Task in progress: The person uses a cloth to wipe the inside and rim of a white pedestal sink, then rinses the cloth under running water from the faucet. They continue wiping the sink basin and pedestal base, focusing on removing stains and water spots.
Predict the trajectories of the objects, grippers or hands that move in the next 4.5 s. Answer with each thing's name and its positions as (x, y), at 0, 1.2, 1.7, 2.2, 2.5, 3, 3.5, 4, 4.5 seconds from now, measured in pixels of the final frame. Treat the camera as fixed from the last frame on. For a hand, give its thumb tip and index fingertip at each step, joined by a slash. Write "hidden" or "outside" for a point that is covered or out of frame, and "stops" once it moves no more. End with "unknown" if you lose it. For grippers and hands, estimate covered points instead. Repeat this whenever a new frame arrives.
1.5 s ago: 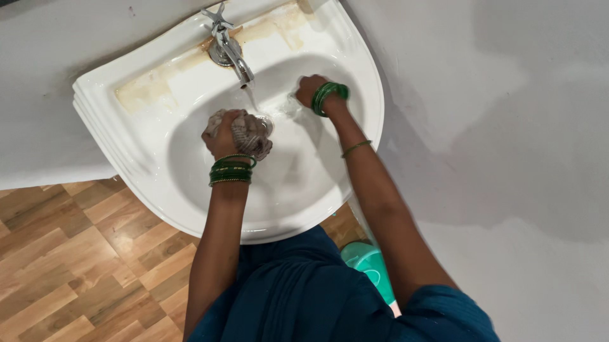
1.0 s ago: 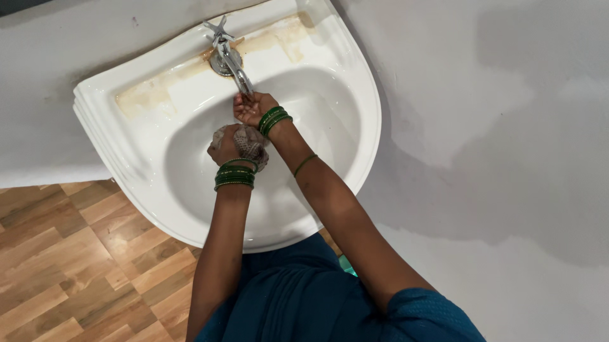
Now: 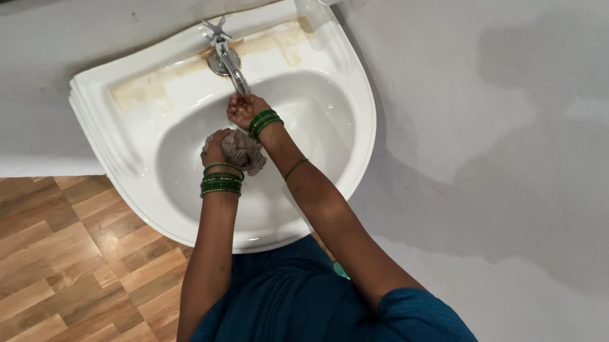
grey-brown checked cloth: (241, 151) (236, 155) (238, 155) (242, 152) (235, 152) (243, 149) (234, 159) (229, 154) (220, 159)
left hand: (227, 131)/(217, 138) (223, 132)/(224, 136) (226, 134)/(223, 137) (232, 131)/(236, 142) (227, 134)/(211, 140) (229, 130)/(218, 136) (224, 139)/(208, 147) (220, 135)/(203, 142) (209, 139)/(192, 147)
right hand: (247, 94)/(236, 93) (277, 54)/(266, 54) (254, 104)/(246, 102) (279, 79)/(273, 80) (245, 105)/(241, 104) (308, 88)/(310, 93) (249, 97)/(254, 103) (261, 110)/(259, 123) (269, 153)/(276, 156)

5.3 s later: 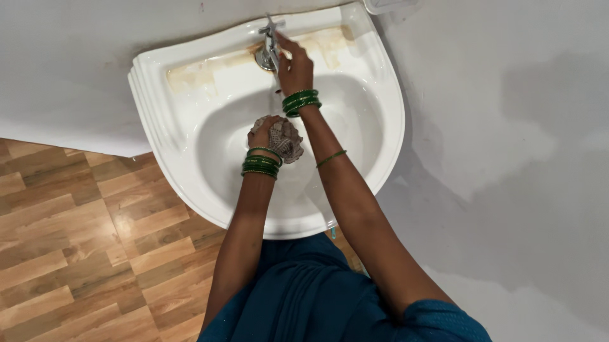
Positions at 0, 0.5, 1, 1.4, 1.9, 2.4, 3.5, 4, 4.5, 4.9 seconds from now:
grey-brown checked cloth: (282, 139) (287, 136) (283, 128) (297, 119) (288, 128) (276, 125) (287, 127) (287, 131) (316, 118) (314, 113)
left hand: (276, 117)/(271, 119) (277, 118)/(275, 115) (272, 114)/(269, 121) (284, 108)/(289, 123) (288, 119)/(286, 126) (261, 96)/(274, 84) (271, 111)/(269, 122) (262, 125)/(261, 117) (288, 119)/(292, 117) (299, 122)/(306, 119)
right hand: (282, 55)/(278, 30) (313, 94)/(291, 112) (289, 121)/(285, 106) (306, 91)/(299, 104) (295, 102)/(295, 113) (271, 140)/(259, 117) (291, 103)/(287, 109) (316, 126)/(313, 103) (359, 73)/(358, 58) (314, 75)/(331, 54)

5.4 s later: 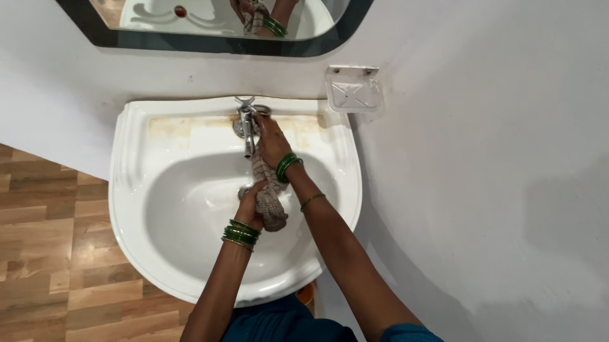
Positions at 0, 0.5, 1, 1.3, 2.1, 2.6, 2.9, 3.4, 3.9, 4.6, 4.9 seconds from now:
grey-brown checked cloth: (266, 185) (299, 186) (274, 185) (300, 179) (299, 185) (268, 190) (267, 201) (285, 194) (261, 204) (255, 201) (235, 185)
left hand: (264, 181)/(270, 181) (293, 181)/(301, 181) (275, 178)/(280, 177) (299, 172)/(302, 171) (298, 181)/(306, 181) (265, 186)/(269, 184) (266, 191)/(272, 191) (278, 183)/(284, 183) (259, 188)/(263, 187) (244, 181)/(251, 181) (226, 166)/(236, 165)
right hand: (262, 141)/(256, 116) (311, 152)/(312, 131) (276, 141)/(263, 112) (312, 130)/(318, 108) (298, 137)/(316, 119) (269, 137)/(263, 114) (265, 149)/(254, 139) (291, 135)/(297, 123) (266, 153)/(255, 136) (273, 166)/(262, 154) (251, 129)/(249, 120)

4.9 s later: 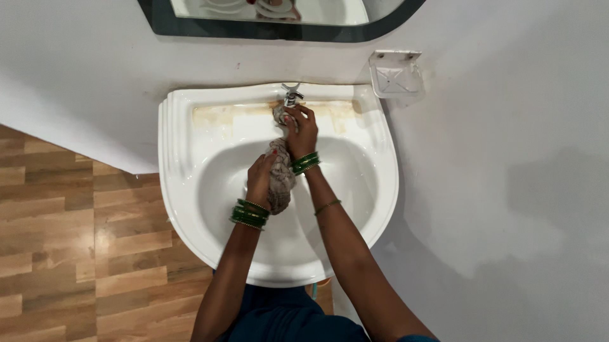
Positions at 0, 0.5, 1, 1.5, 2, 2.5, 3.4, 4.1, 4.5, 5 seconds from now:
grey-brown checked cloth: (280, 174) (274, 165) (250, 141) (255, 132) (250, 141) (236, 135) (240, 144) (236, 155) (259, 162) (243, 166)
left hand: (273, 155)/(280, 154) (268, 145)/(277, 146) (239, 116)/(253, 119) (243, 109)/(260, 111) (240, 117)/(253, 118) (220, 119)/(231, 117) (225, 129)/(234, 127) (223, 141)/(229, 135) (247, 154)/(255, 150) (234, 158)/(240, 153)
right hand: (292, 117)/(290, 108) (297, 145)/(295, 127) (273, 122)/(275, 110) (287, 112)/(286, 94) (276, 137)/(280, 127) (253, 110)/(256, 95) (260, 115)/(257, 96) (220, 122)/(212, 114) (269, 112)/(264, 104) (218, 118)/(213, 116)

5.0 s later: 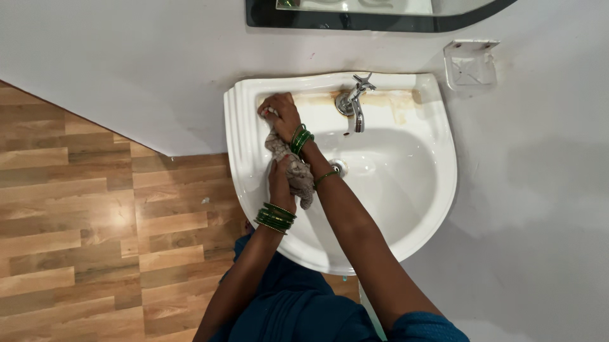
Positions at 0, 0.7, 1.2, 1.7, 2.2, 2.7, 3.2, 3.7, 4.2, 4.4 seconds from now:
grey-brown checked cloth: (291, 165) (309, 164) (300, 163) (320, 192) (327, 168) (342, 178) (338, 168) (341, 161) (314, 162) (315, 152)
left hand: (285, 158)/(289, 152) (305, 159)/(304, 153) (298, 157)/(296, 151) (322, 174)/(315, 166) (321, 173)/(317, 163) (345, 175)/(345, 165) (346, 167)/(344, 160) (345, 165)/(345, 143) (300, 159)/(298, 153) (307, 161)/(304, 152)
right hand: (268, 116)/(263, 113) (313, 112)/(317, 98) (279, 111)/(270, 102) (287, 155)/(278, 155) (343, 144)/(329, 139) (335, 180)/(334, 165) (340, 165)/(342, 157) (345, 156)/(340, 145) (339, 142)/(340, 131) (325, 116)/(331, 105)

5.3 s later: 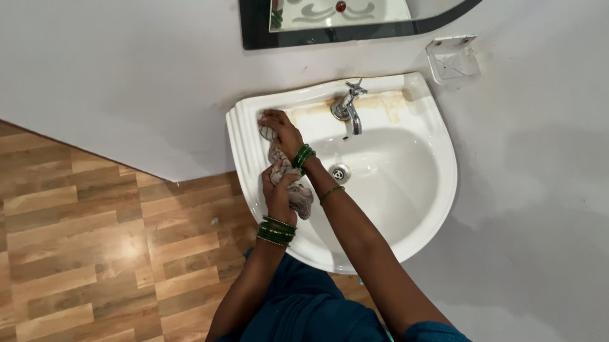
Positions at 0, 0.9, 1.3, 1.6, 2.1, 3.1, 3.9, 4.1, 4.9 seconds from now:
grey-brown checked cloth: (285, 170) (298, 180) (290, 185) (300, 196) (323, 208) (283, 171) (314, 175) (295, 174) (321, 205)
left hand: (294, 177)/(282, 164) (303, 185)/(292, 173) (296, 188)/(286, 177) (305, 192)/(294, 181) (329, 200)/(324, 188) (289, 171)/(275, 161) (314, 178)/(308, 164) (299, 181)/(288, 171) (320, 208)/(314, 195)
right hand: (278, 139)/(260, 123) (282, 135)/(297, 112) (269, 143)/(265, 125) (270, 155)/(261, 139) (297, 164)/(286, 161) (263, 125)/(269, 114) (298, 128)/(296, 117) (272, 121)/(283, 111) (284, 181)/(277, 172)

